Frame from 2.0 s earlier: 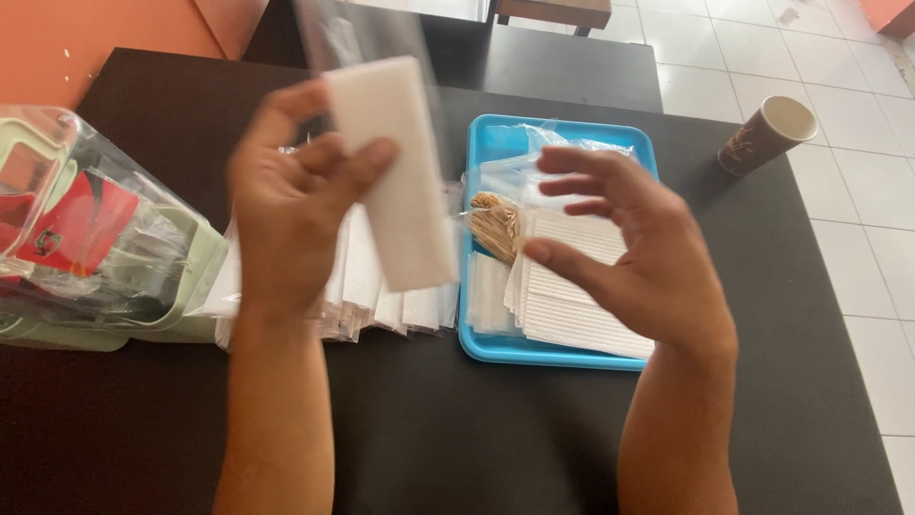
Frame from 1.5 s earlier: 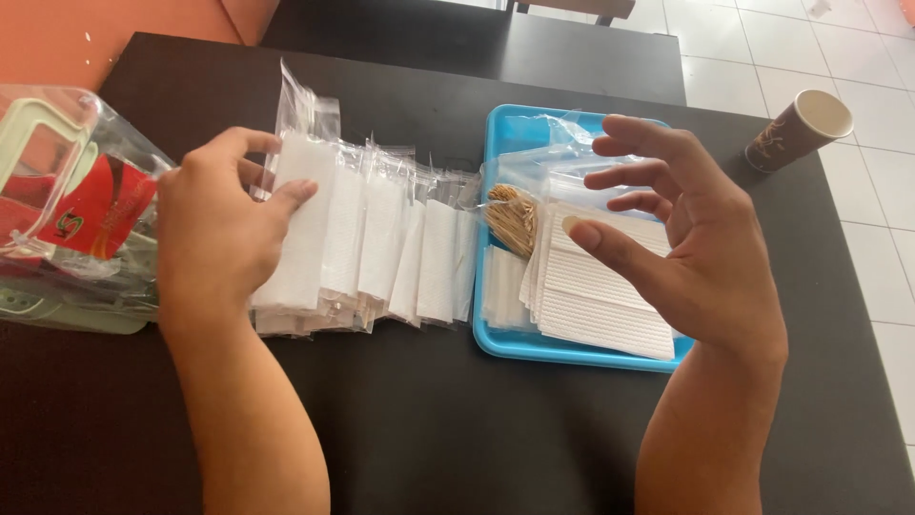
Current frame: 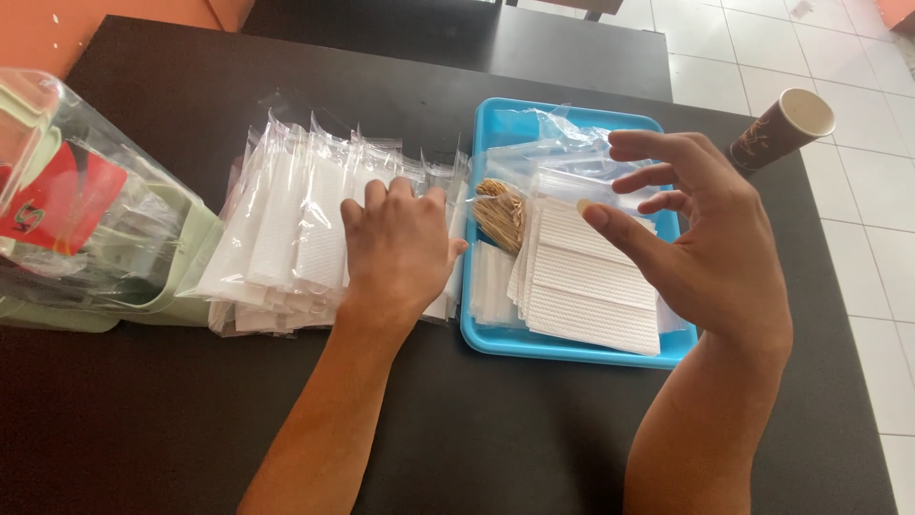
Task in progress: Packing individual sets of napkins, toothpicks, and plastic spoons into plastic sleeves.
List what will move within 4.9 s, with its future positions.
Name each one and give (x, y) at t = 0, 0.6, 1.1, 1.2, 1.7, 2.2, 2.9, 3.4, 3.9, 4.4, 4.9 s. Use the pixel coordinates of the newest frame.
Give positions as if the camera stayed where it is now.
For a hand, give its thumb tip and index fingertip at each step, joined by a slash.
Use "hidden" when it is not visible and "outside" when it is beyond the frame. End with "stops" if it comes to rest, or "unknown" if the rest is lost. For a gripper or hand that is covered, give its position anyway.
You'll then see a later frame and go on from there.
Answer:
left hand: (466, 240)/(433, 212) (400, 238)/(411, 250) (398, 259)/(396, 257) (418, 264)/(400, 257) (442, 296)/(423, 265) (453, 283)/(427, 253) (494, 294)/(478, 262) (486, 288)/(471, 260) (484, 285)/(470, 261) (482, 283)/(468, 260) (487, 291)/(473, 268)
right hand: (585, 212)/(611, 144) (581, 217)/(606, 146) (576, 230)/(597, 147) (580, 228)/(602, 147) (586, 230)/(609, 147) (600, 227)/(627, 147) (559, 276)/(564, 231) (566, 254)/(565, 256) (567, 271)/(574, 245) (634, 239)/(640, 228) (615, 258)/(643, 214)

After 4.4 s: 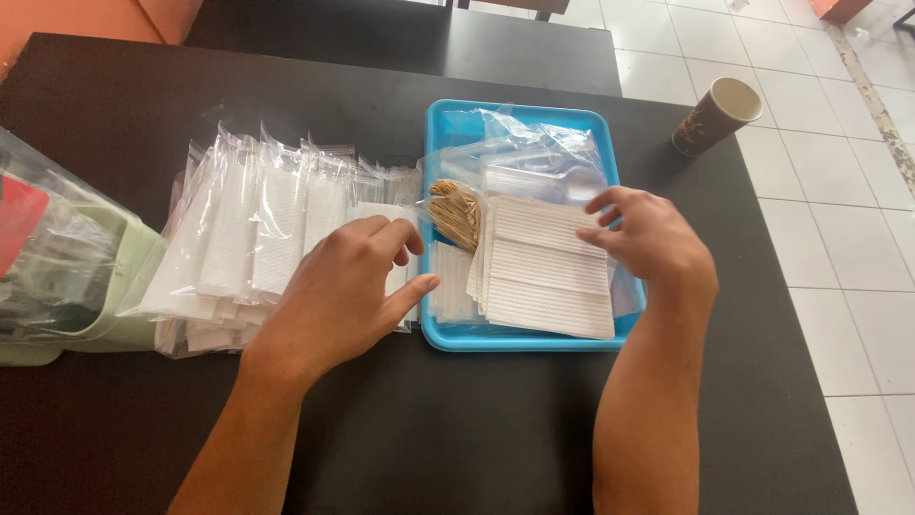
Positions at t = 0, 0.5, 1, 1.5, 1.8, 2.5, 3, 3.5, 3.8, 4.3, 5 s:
white ribbed paper napkin: (549, 267) (549, 267) (549, 269) (542, 262) (543, 249) (563, 233) (527, 204) (487, 210) (495, 211) (502, 223) (513, 238)
left hand: (433, 283)/(418, 262) (439, 291)/(424, 269) (443, 291)/(426, 272) (446, 293)/(429, 274) (448, 293)/(430, 274) (527, 235)/(502, 175) (474, 184)/(450, 150) (441, 193)/(432, 161) (448, 214)/(451, 182) (447, 208)/(443, 181) (457, 210)/(433, 165)
right hand: (581, 231)/(587, 219) (564, 250)/(589, 206) (527, 262)/(546, 221) (543, 223)/(556, 219) (555, 216)/(564, 205) (573, 213)/(572, 201) (571, 206)/(580, 132) (551, 213)/(558, 167) (556, 219)/(560, 176) (557, 233)/(564, 192) (580, 182)/(578, 180)

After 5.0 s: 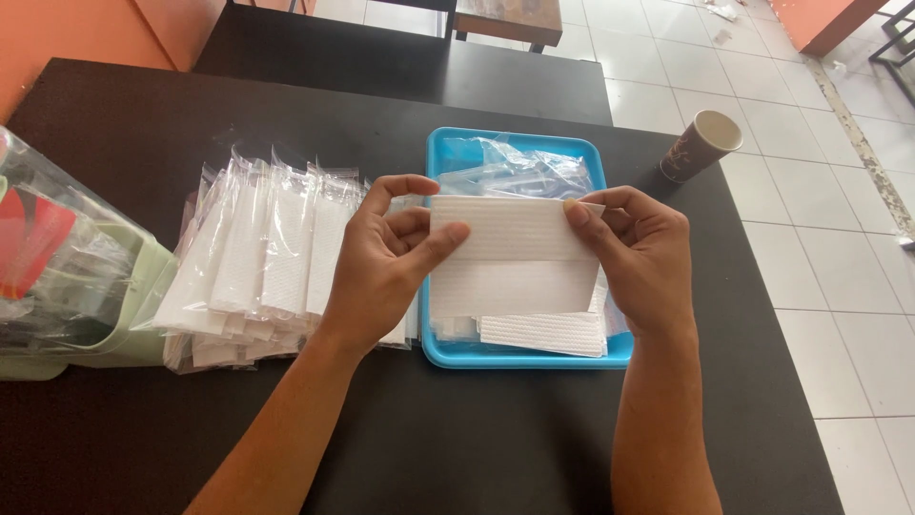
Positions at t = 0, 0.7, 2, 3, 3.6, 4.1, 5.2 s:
white ribbed paper napkin: (513, 257) (488, 222) (508, 263) (521, 229) (552, 200) (554, 201) (561, 202)
left hand: (460, 231)/(437, 189) (456, 227)/(450, 206) (483, 253)/(475, 224) (434, 206)/(432, 198) (457, 301)/(425, 278) (461, 297)/(435, 284) (457, 286)/(441, 277)
right hand: (573, 207)/(571, 204) (559, 237)/(599, 143) (537, 256)/(531, 230) (544, 232)/(560, 215) (582, 204)/(594, 199) stops

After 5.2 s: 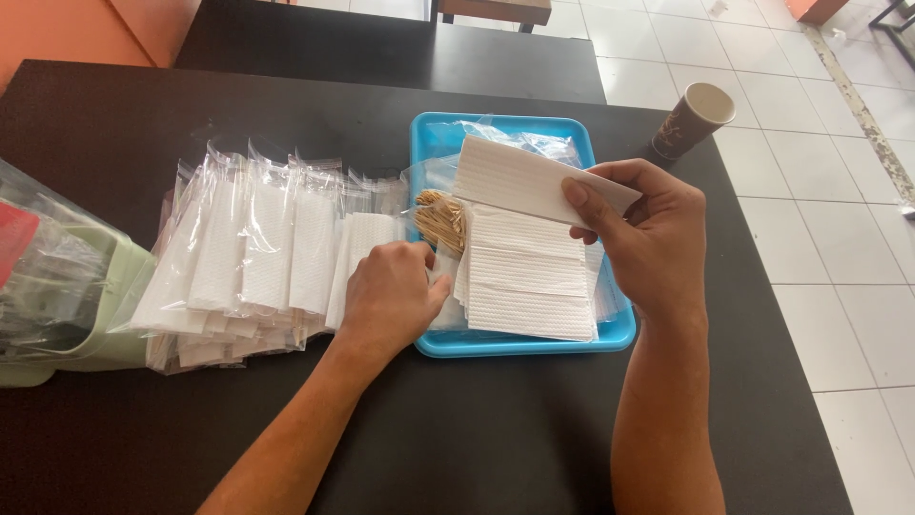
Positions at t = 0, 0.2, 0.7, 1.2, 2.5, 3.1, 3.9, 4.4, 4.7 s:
white ribbed paper napkin: (540, 183) (541, 183) (544, 194) (534, 217) (494, 302) (512, 231) (600, 165) (502, 229) (509, 229)
clear plastic sleeve: (446, 292) (446, 292) (456, 268) (384, 165) (481, 322) (439, 301) (466, 322) (460, 245) (467, 243)
left hand: (442, 274)/(426, 266) (443, 275)/(428, 261) (462, 254)/(451, 276) (322, 162)/(334, 177) (513, 275)/(478, 241) (462, 244)/(460, 242) (450, 230)/(465, 227) (445, 227)/(443, 243) (511, 255)/(489, 248)
right hand: (568, 186)/(579, 175) (567, 188)/(578, 176) (584, 177)/(599, 137) (592, 201)/(551, 214) (512, 284)/(505, 299) (553, 247)/(541, 231) (607, 174)/(633, 170) (512, 265)/(501, 224) (507, 235)/(497, 233)

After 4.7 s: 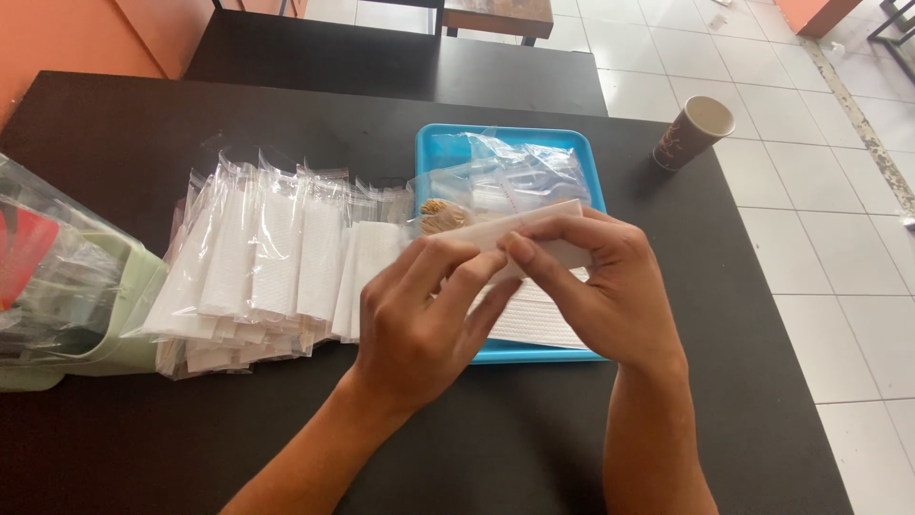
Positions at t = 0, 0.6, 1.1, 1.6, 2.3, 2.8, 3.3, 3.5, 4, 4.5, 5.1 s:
white ribbed paper napkin: (515, 240) (513, 259) (643, 190) (619, 247) (546, 273) (522, 245) (480, 286) (474, 289) (480, 290) (472, 296) (397, 258)
clear plastic sleeve: (479, 255) (474, 265) (431, 265) (414, 325) (455, 318) (475, 284) (471, 296) (469, 293) (483, 280) (482, 278) (424, 223)
left hand: (517, 265)/(495, 258) (475, 245)/(464, 243) (454, 236)/(455, 230) (470, 287)/(472, 267) (495, 297)/(496, 266) (491, 277)/(483, 268) (494, 271)/(495, 259) (493, 262)/(491, 249) (491, 260)/(489, 241) (498, 269)/(505, 260) (409, 229)/(392, 194)
right hand: (512, 246)/(502, 244) (525, 258)/(514, 246) (633, 193)/(663, 185) (620, 261)/(650, 220) (560, 280)/(558, 243) (602, 214)/(620, 185) (533, 249)/(537, 235) (523, 260)/(523, 237) (503, 294)/(520, 246) (494, 313)/(490, 287) (538, 255)/(551, 184)

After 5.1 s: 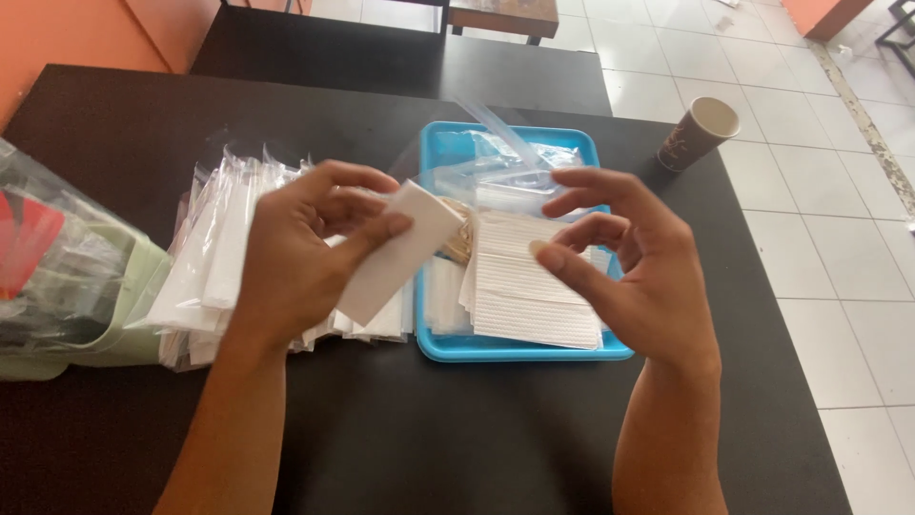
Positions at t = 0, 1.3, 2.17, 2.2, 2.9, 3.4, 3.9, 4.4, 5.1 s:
white ribbed paper napkin: (399, 253) (382, 252) (387, 253) (391, 254) (437, 279) (447, 286) (447, 290) (450, 286) (360, 214)
clear plastic sleeve: (426, 219) (406, 224) (411, 222) (415, 224) (468, 255) (477, 261) (477, 263) (475, 258) (359, 165)
wooden toothpick: hidden hidden (590, 133) (607, 138) (610, 193) (534, 220) (532, 220) (516, 232) hidden
left hand: (411, 224)/(395, 190) (385, 219)/(388, 193) (392, 216)/(396, 194) (395, 216)/(400, 195) (448, 256)/(451, 223) (455, 263)/(459, 230) (457, 260)/(460, 231) (458, 254)/(466, 227) (339, 179)/(325, 166)
right hand: (540, 252)/(554, 181) (441, 202)/(438, 189) (608, 127)/(617, 125) (635, 128)/(644, 125) (675, 165)/(672, 175) (580, 203)/(588, 181) (568, 199)/(584, 188) (546, 207)/(544, 181) (527, 180)/(540, 155)

